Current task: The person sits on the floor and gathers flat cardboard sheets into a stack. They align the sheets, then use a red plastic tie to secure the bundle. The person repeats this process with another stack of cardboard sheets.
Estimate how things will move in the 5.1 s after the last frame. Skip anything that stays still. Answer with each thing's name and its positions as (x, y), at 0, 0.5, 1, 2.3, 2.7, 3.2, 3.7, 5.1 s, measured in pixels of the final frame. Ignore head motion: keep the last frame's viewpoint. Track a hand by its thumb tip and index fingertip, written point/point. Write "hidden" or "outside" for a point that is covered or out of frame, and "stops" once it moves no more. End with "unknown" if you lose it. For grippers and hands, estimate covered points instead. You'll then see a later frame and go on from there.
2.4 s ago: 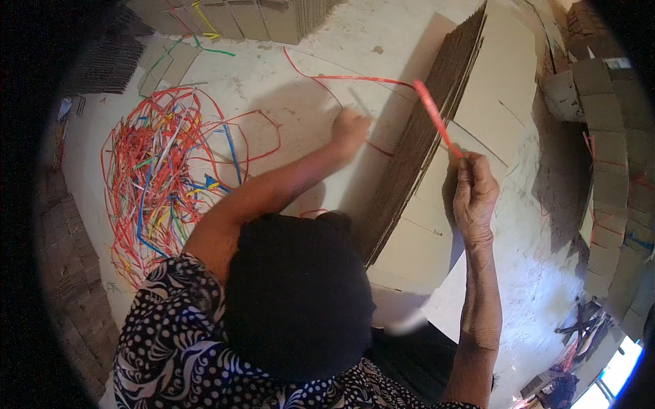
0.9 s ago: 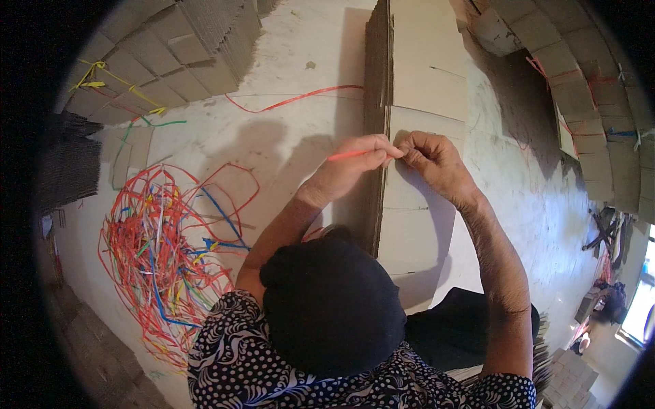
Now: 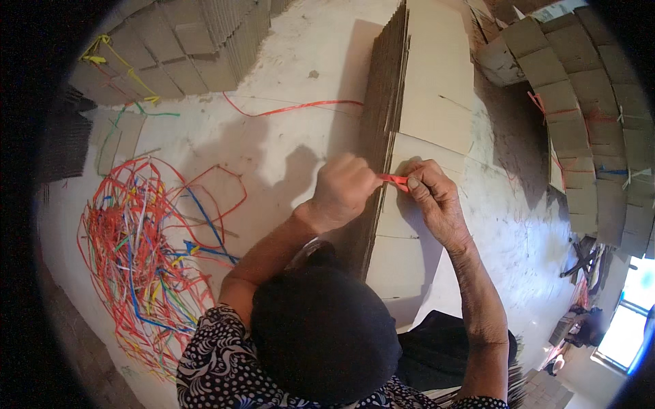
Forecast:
bundle of flat cardboard sheets: (414, 164) (414, 164) (414, 164) (414, 164) (414, 164) (414, 164) (414, 164) (443, 157)
red plastic tie: (394, 181) (371, 167) (382, 162) (381, 149) (382, 166) (387, 177) (380, 178) (385, 171)
left hand: (373, 178)/(365, 181) (351, 153)/(363, 171) (351, 130)/(341, 151) (391, 161)/(397, 158) (384, 161)/(386, 167) (380, 175)/(377, 173) (383, 161)/(377, 163) (419, 93)/(417, 60)
right hand: (413, 175)/(410, 186) (412, 163)/(410, 178) (425, 176)/(423, 179) (386, 158)/(384, 156) (399, 174)/(401, 181) (389, 173)/(387, 169) (390, 167)/(392, 167) (391, 165)/(398, 160)

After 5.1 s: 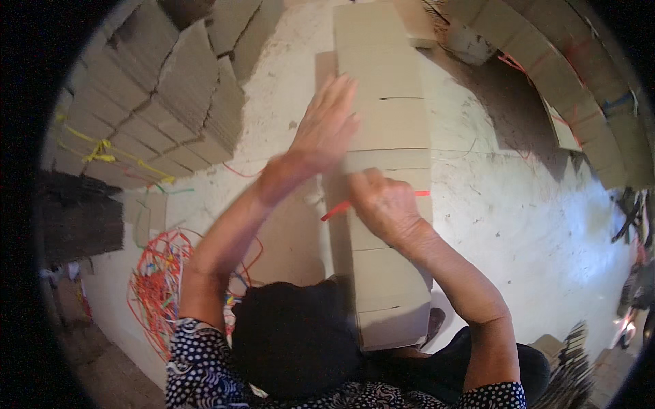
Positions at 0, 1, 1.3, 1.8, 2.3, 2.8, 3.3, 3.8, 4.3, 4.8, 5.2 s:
bundle of flat cardboard sheets: (384, 174) (369, 157) (368, 157) (374, 156) stops
red and white plastic tie: (244, 174) (410, 127) (429, 56) (335, 85) (342, 101) (324, 76) (333, 90) (327, 98) (332, 85) (337, 94) (323, 101)
left hand: (356, 116)/(347, 85) (376, 119)/(373, 85) (378, 119)/(376, 88) (303, 117)/(302, 108) (306, 158)/(302, 159) (323, 90)/(330, 99) (336, 95)/(346, 83) (336, 96)/(340, 99) (337, 92)/(334, 87) (326, 111)/(325, 111) (322, 112)/(330, 117)
right hand: (360, 195)/(362, 187) (423, 102)/(421, 105) (440, 66)/(440, 67) (364, 83)/(361, 81) (348, 91)/(349, 89) (356, 83)/(357, 83) (344, 100)/(344, 99) (341, 92)/(347, 100) (335, 82)/(334, 92) (349, 82)/(352, 89) (340, 75)/(347, 83)

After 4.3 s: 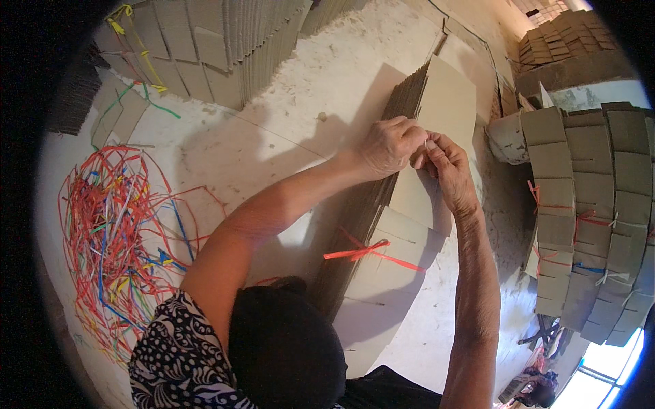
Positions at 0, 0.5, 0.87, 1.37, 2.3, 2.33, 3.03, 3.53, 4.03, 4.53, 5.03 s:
red and white plastic tie: (424, 141) (416, 145) (409, 153) (440, 173) (402, 170) (402, 170) (405, 161) (409, 134) (397, 140) (400, 162) (399, 157)
left hand: (417, 144)/(420, 140) (389, 146)/(388, 146) (389, 148)/(390, 156) (408, 153)/(405, 169) (391, 156)/(399, 157) (390, 155)/(398, 156) (396, 140)/(395, 161) (406, 153)/(412, 148) (400, 148)/(401, 149) (395, 157)/(391, 156) (394, 154)/(396, 150)
right hand: (428, 141)/(417, 144) (434, 144)/(430, 152) (436, 138)/(435, 148) (446, 197)/(442, 183) (419, 179)/(424, 177) (419, 179)/(424, 176) (417, 172)/(419, 173) (399, 136)/(402, 141) (404, 157)/(403, 165) stops

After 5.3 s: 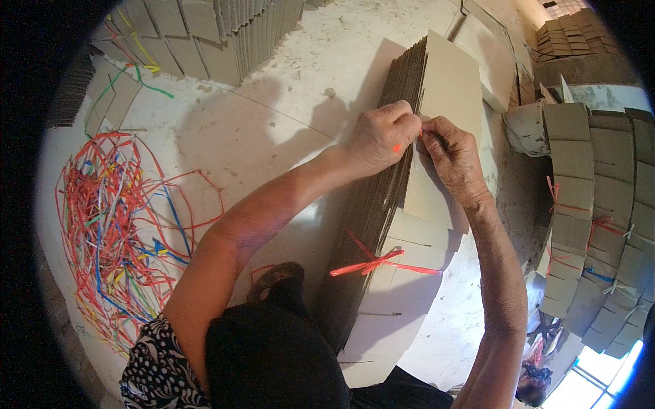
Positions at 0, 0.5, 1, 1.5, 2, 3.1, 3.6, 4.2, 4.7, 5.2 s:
bundle of flat cardboard sheets: (409, 204) (409, 204) (375, 199) hidden hidden hidden hidden hidden hidden hidden
red plastic tie: (379, 263) (379, 263) (337, 265) (556, 369) hidden hidden hidden hidden hidden hidden
red and white plastic tie: (419, 131) (406, 137) (345, 123) hidden hidden hidden hidden hidden hidden hidden
long red plastic tie: hidden hidden hidden hidden hidden hidden hidden (214, 177) (253, 226) (283, 232)
left hand: (414, 131)/(408, 129) (394, 143)/(383, 151) (335, 179)/(358, 178) (607, 303)/(606, 273) unknown
right hand: (426, 134)/(422, 137) (414, 134)/(421, 135) (376, 204)/(406, 190) unknown

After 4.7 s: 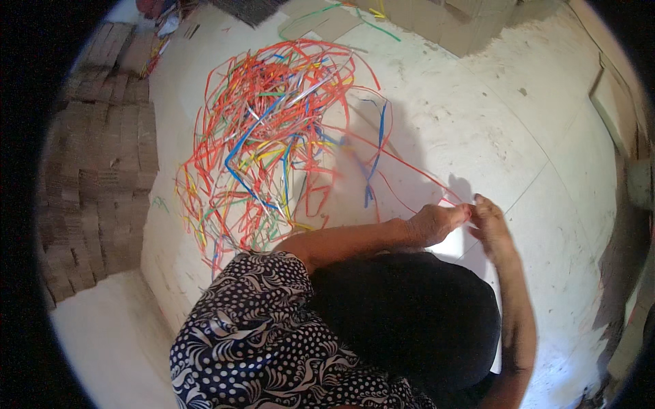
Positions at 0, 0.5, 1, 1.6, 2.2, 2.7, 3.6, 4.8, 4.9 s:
long red plastic tie: (430, 179) (460, 195) (411, 187) (578, 271) (535, 243) (474, 210) (581, 346) (509, 242) (518, 235)
white plastic tie: hidden hidden hidden hidden (368, 138) (459, 176) (601, 379) (565, 239) (569, 232)
left hand: (459, 221)/(455, 217) (353, 210)/(354, 205) (254, 184)/(256, 180) (232, 169)/(233, 169) (373, 163)/(376, 156) (455, 188)/(459, 189) (586, 280)/(576, 275) (505, 104)/(505, 97) (507, 108)/(507, 101)
right hand: (482, 197)/(477, 195) (581, 163)/(573, 149) (608, 194)/(600, 187) (623, 218)/(620, 210) (485, 171)/(479, 164) (485, 154)/(475, 164) unknown

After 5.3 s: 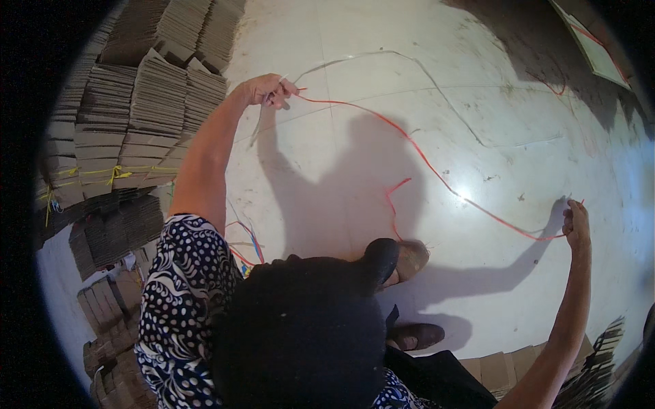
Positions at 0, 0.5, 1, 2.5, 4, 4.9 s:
long red plastic tie: (430, 167) (444, 183) (395, 188) hidden hidden hidden
white plastic tie: (418, 63) (418, 63) (438, 56) (595, 262) hidden hidden
left hand: (287, 92)/(292, 94) (323, 92)/(322, 76) (285, 170)/(276, 151) (520, 315)/(535, 339) (500, 376)/(493, 397) outside
right hand: (571, 199)/(570, 204) (580, 204)/(591, 195) (531, 149)/(533, 146) (478, 384)/(483, 395) unknown

